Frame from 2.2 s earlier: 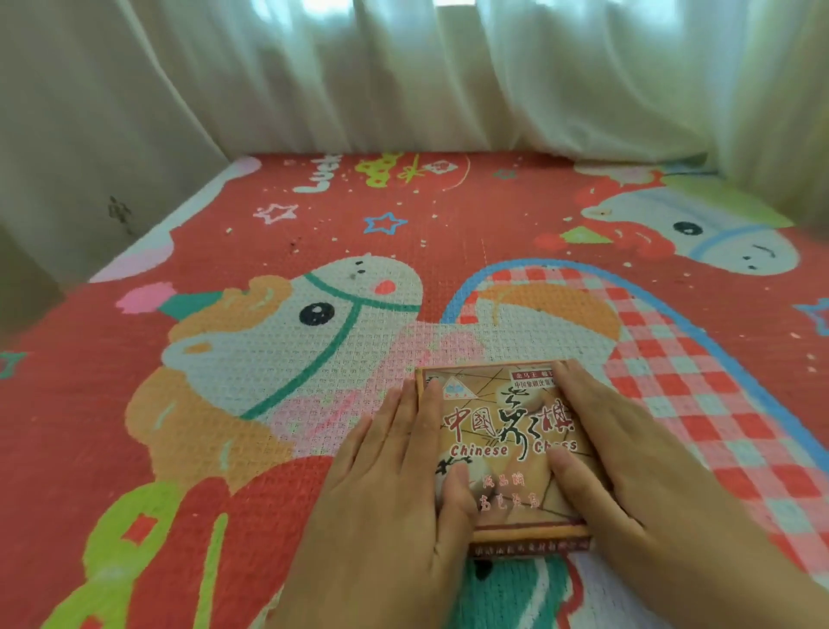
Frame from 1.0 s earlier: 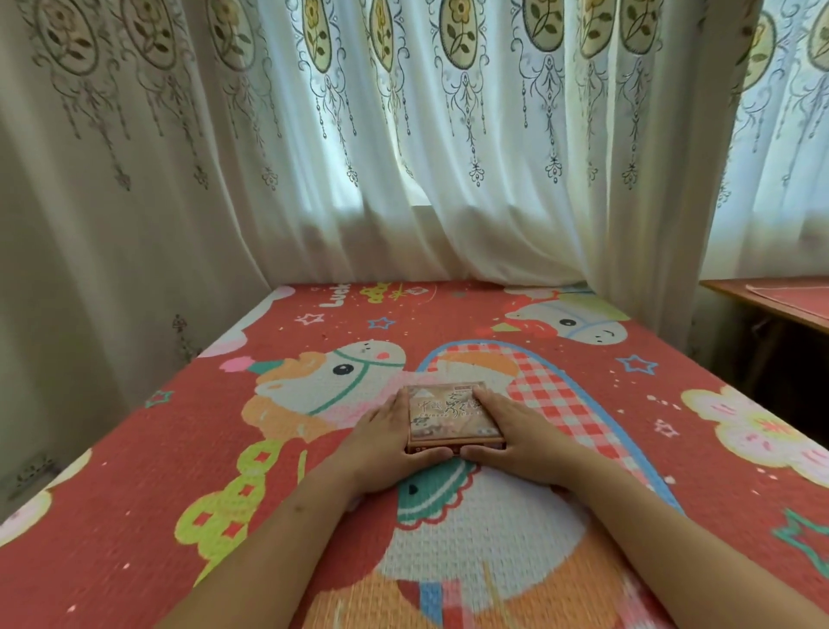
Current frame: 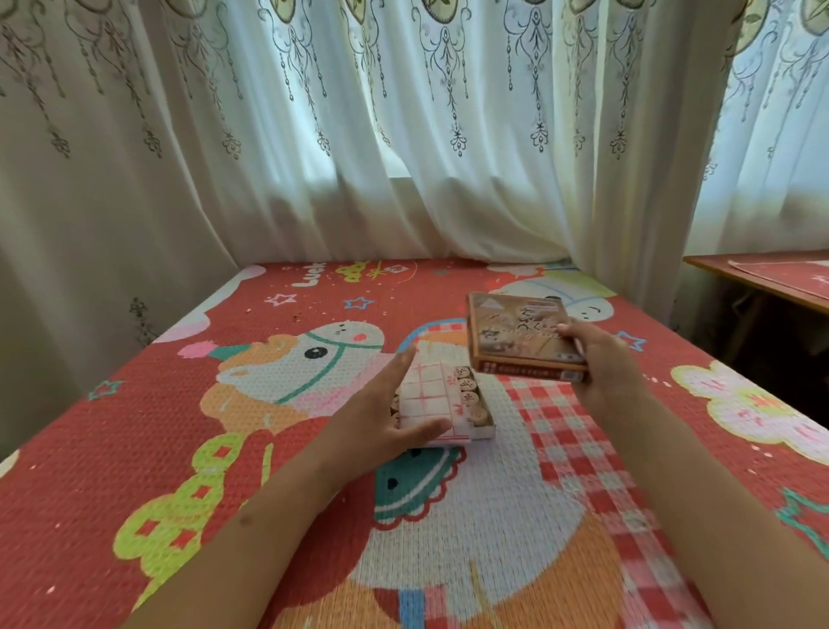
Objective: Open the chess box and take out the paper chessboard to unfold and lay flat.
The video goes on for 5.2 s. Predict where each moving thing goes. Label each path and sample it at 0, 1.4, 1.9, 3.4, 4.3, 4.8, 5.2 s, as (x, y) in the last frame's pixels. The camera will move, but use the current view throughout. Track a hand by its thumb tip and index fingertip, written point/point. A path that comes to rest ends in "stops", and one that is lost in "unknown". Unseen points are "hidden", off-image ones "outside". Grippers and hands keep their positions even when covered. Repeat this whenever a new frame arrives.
brown chess box lid: (525, 335) (544, 382) stops
paper chessboard with red grid: (430, 399) (423, 369) (418, 378) (446, 366) (430, 402) (422, 453) (473, 397)
left hand: (450, 422)/(416, 339) (400, 359)/(408, 366) (372, 353)/(385, 365) (408, 354)/(411, 329) (381, 362)/(417, 352) (361, 352)/(376, 348) (364, 365)/(370, 369)
right hand: (555, 330)/(550, 326) (458, 384)/(451, 375) (470, 380)/(458, 386) (480, 355)/(480, 361) (498, 335)/(433, 357) (462, 400)/(442, 391) (509, 360)/(508, 355)

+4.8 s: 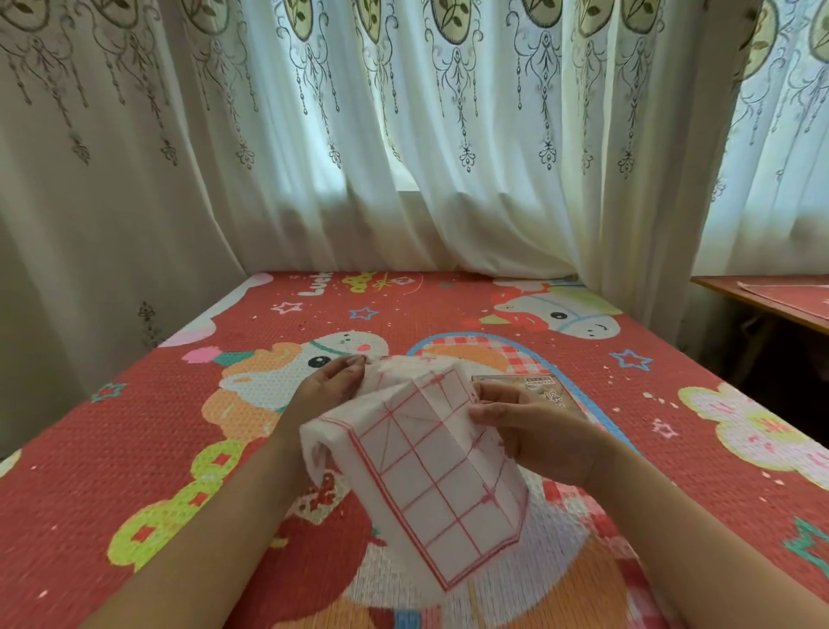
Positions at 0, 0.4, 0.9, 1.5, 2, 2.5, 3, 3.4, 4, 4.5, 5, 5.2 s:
paper chessboard with red grid: (421, 467) (472, 411) (462, 417) (467, 408) (477, 415) (466, 416) (469, 382) (481, 383) (454, 373) (445, 376) (438, 342) (419, 323)
left hand: (364, 362)/(379, 359) (366, 375)/(372, 380) (361, 377)/(364, 375) (407, 382)/(406, 393) (432, 400)/(434, 407) (410, 390)/(418, 382) (378, 375)/(382, 376) (370, 360)/(380, 374) (340, 344)/(347, 348) (338, 335)/(347, 342) (317, 325)/(330, 331) (316, 287)/(329, 293)
right hand: (464, 414)/(444, 404) (512, 375)/(511, 370) (492, 374)/(496, 338) (404, 418)/(416, 365) (431, 389)/(435, 375) (455, 376)/(449, 368) (563, 310)/(563, 316) (588, 302)/(582, 309) (569, 314)/(560, 332) (562, 322)/(549, 338) (556, 295)/(541, 306) (517, 275)/(511, 281)

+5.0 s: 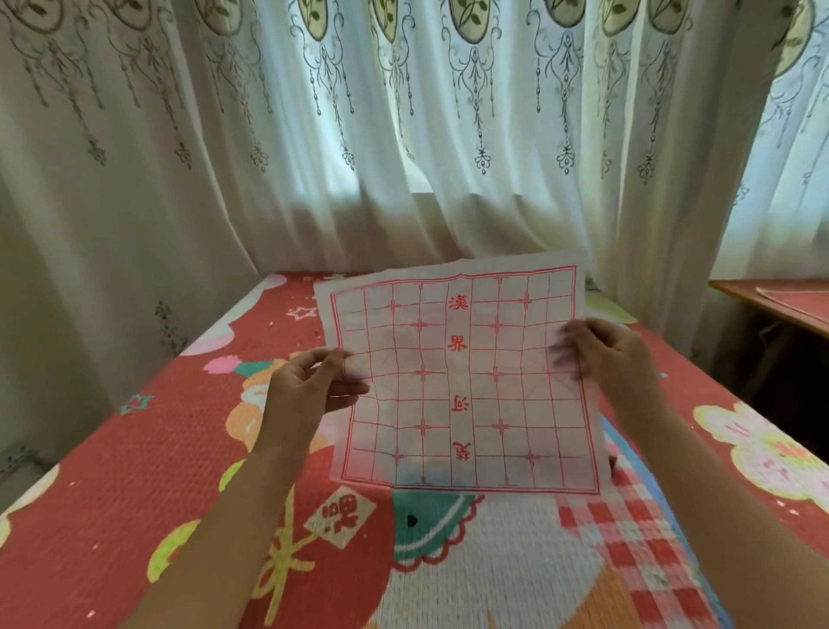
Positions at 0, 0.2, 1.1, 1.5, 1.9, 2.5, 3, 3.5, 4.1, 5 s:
white box tray of chess pieces: (437, 466) (437, 466) (437, 466) (437, 466) (485, 430) (512, 536) (536, 553) (548, 577) (574, 448) (570, 416)
paper chessboard with red grid: (460, 376) (440, 354) (374, 390) (369, 405) (363, 414) (357, 420) stops
left hand: (339, 350)/(351, 354) (336, 309)/(349, 313) (274, 405)/(291, 393) (343, 405)/(354, 376) (328, 432)/(329, 399) (319, 443)/(316, 405) (453, 474)/(434, 519) (477, 532)/(454, 576) (518, 430)/(496, 457) (343, 407)/(349, 383)
right hand: (576, 321)/(560, 332) (536, 298)/(530, 304) (493, 397)/(474, 389) (493, 441)/(501, 429) (495, 473)/(502, 466) (587, 589)/(591, 587) (580, 507)/(603, 545) (594, 538)/(627, 586) (607, 431)/(636, 465) (381, 432)/(378, 396)

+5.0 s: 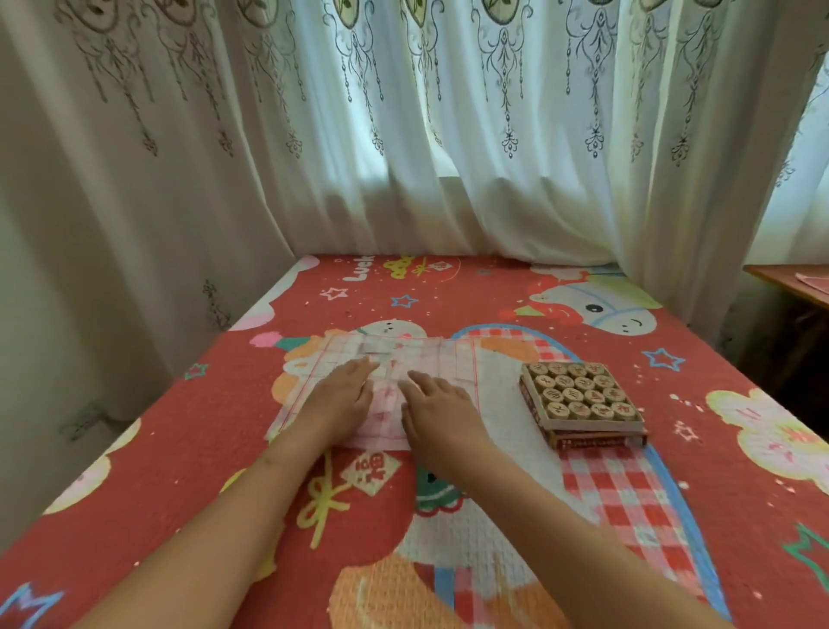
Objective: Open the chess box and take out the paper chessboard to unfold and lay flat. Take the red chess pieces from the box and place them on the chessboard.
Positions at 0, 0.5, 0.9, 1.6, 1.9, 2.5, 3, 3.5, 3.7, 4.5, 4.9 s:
white box tray of chess pieces: (582, 396) (582, 396) (582, 396) (582, 396) (582, 396) (582, 396) (582, 396) (582, 396) (582, 396) (577, 398) (572, 424)
paper chessboard with red grid: (380, 386) (388, 388) (386, 388) (386, 388) (387, 391) (417, 416) stops
left hand: (372, 380)/(377, 358) (355, 391)/(349, 363) (304, 380)/(295, 364) (367, 399)/(370, 375) (375, 409)/(375, 380) (396, 408)/(405, 393) (405, 432)/(409, 388) (392, 415)/(391, 384) (395, 400)/(398, 381) (532, 383)/(531, 408) (523, 402)/(531, 418)
right hand: (405, 401)/(403, 370) (452, 382)/(468, 358) (431, 405)/(451, 360) (453, 455)/(453, 410) (457, 440)/(464, 436) (504, 465)/(512, 465) (418, 429)/(432, 390) (488, 388)/(497, 367) (613, 348)/(607, 347) (616, 390)/(609, 399) (616, 420)/(613, 430)

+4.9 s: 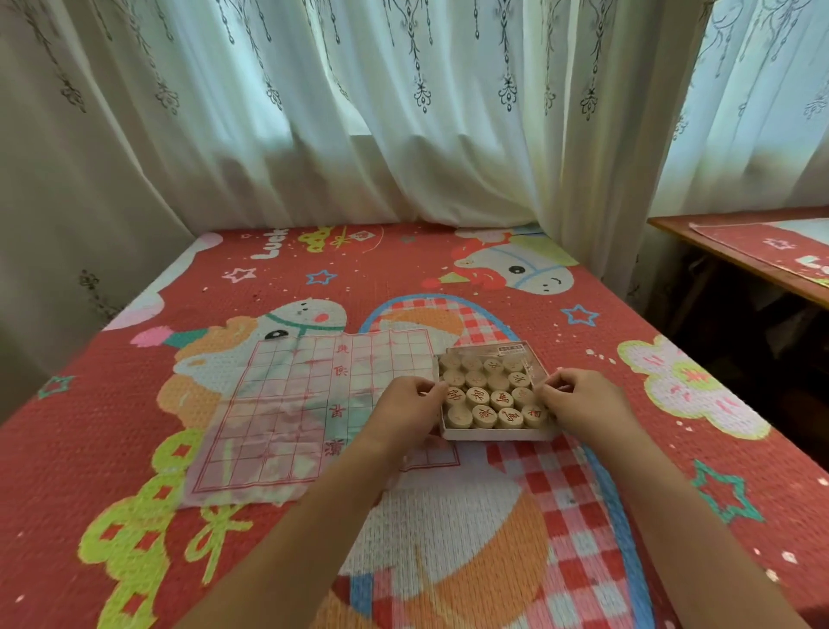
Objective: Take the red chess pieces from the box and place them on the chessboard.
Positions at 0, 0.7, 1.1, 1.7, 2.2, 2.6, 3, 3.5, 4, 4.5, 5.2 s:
white box tray of chess pieces: (495, 396) (499, 497) (541, 450) (514, 407) (504, 402) stops
round wooden red advisor piece: hidden hidden hidden hidden hidden hidden (472, 386) (424, 367) (420, 367) (420, 367) (430, 365)
round wooden red general piece: hidden hidden hidden hidden hidden hidden hidden (432, 360) (430, 382) stops
left hand: (444, 380)/(454, 395) (435, 480)/(442, 475) (503, 434)/(492, 470) (478, 415)/(468, 452) (394, 365)/(392, 383) (383, 355)/(386, 373) (364, 345)/(371, 366) (346, 353)/(347, 371) (348, 353)/(351, 367) stops
right hand: (536, 385)/(534, 396) (552, 487)/(550, 496) (586, 436)/(584, 442) (536, 398)/(537, 396) (479, 431)/(487, 421) (475, 412)/(482, 400) (476, 395)/(483, 377) (420, 369)/(430, 356) (429, 378)/(440, 369) (424, 376)/(432, 362) (425, 381)/(420, 355)

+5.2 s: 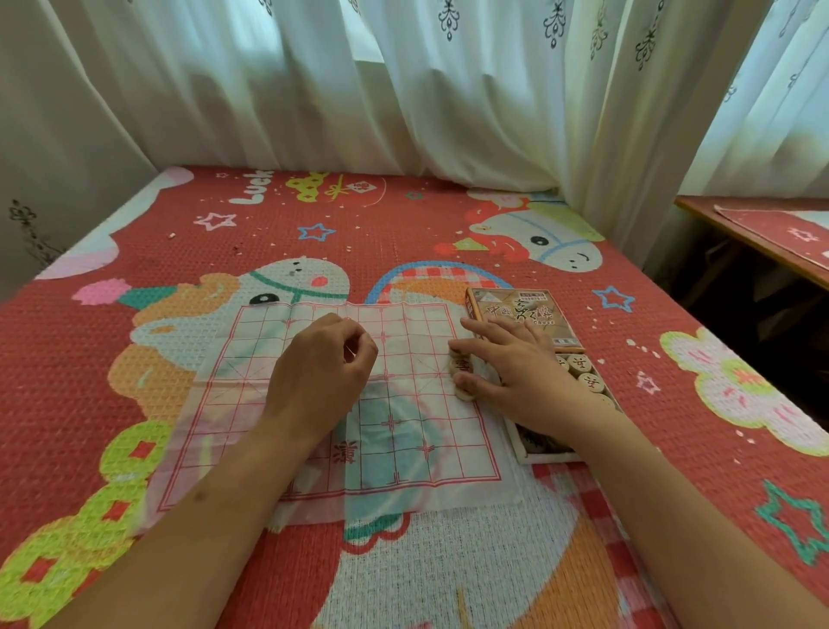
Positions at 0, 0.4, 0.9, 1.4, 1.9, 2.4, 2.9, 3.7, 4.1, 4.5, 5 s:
round wooden red elephant piece: hidden hidden (618, 431) (618, 431) (619, 432) hidden hidden (595, 381) (477, 383) (475, 418) (474, 413)
round wooden red horse piece: hidden hidden (591, 433) (591, 433) (591, 433) (588, 427) (596, 407) (610, 373) (484, 372) (487, 394) (488, 432)
left hand: (368, 333)/(371, 350) (367, 333)/(372, 349) (374, 335)/(379, 351) (412, 377)/(415, 343) (423, 394)/(413, 338) (420, 391)/(413, 340) (422, 394)/(413, 339) (420, 392)/(412, 341) (416, 379)/(413, 338) stops
right hand: (454, 371)/(446, 337) (484, 344)/(480, 315) (533, 357)/(535, 353) (566, 378)/(564, 373) (607, 433)/(615, 425) (547, 432)/(566, 429) (588, 411)/(613, 407) (576, 386)/(610, 373) (462, 396)/(479, 373) (466, 422)/(490, 392) (469, 456)/(499, 437)

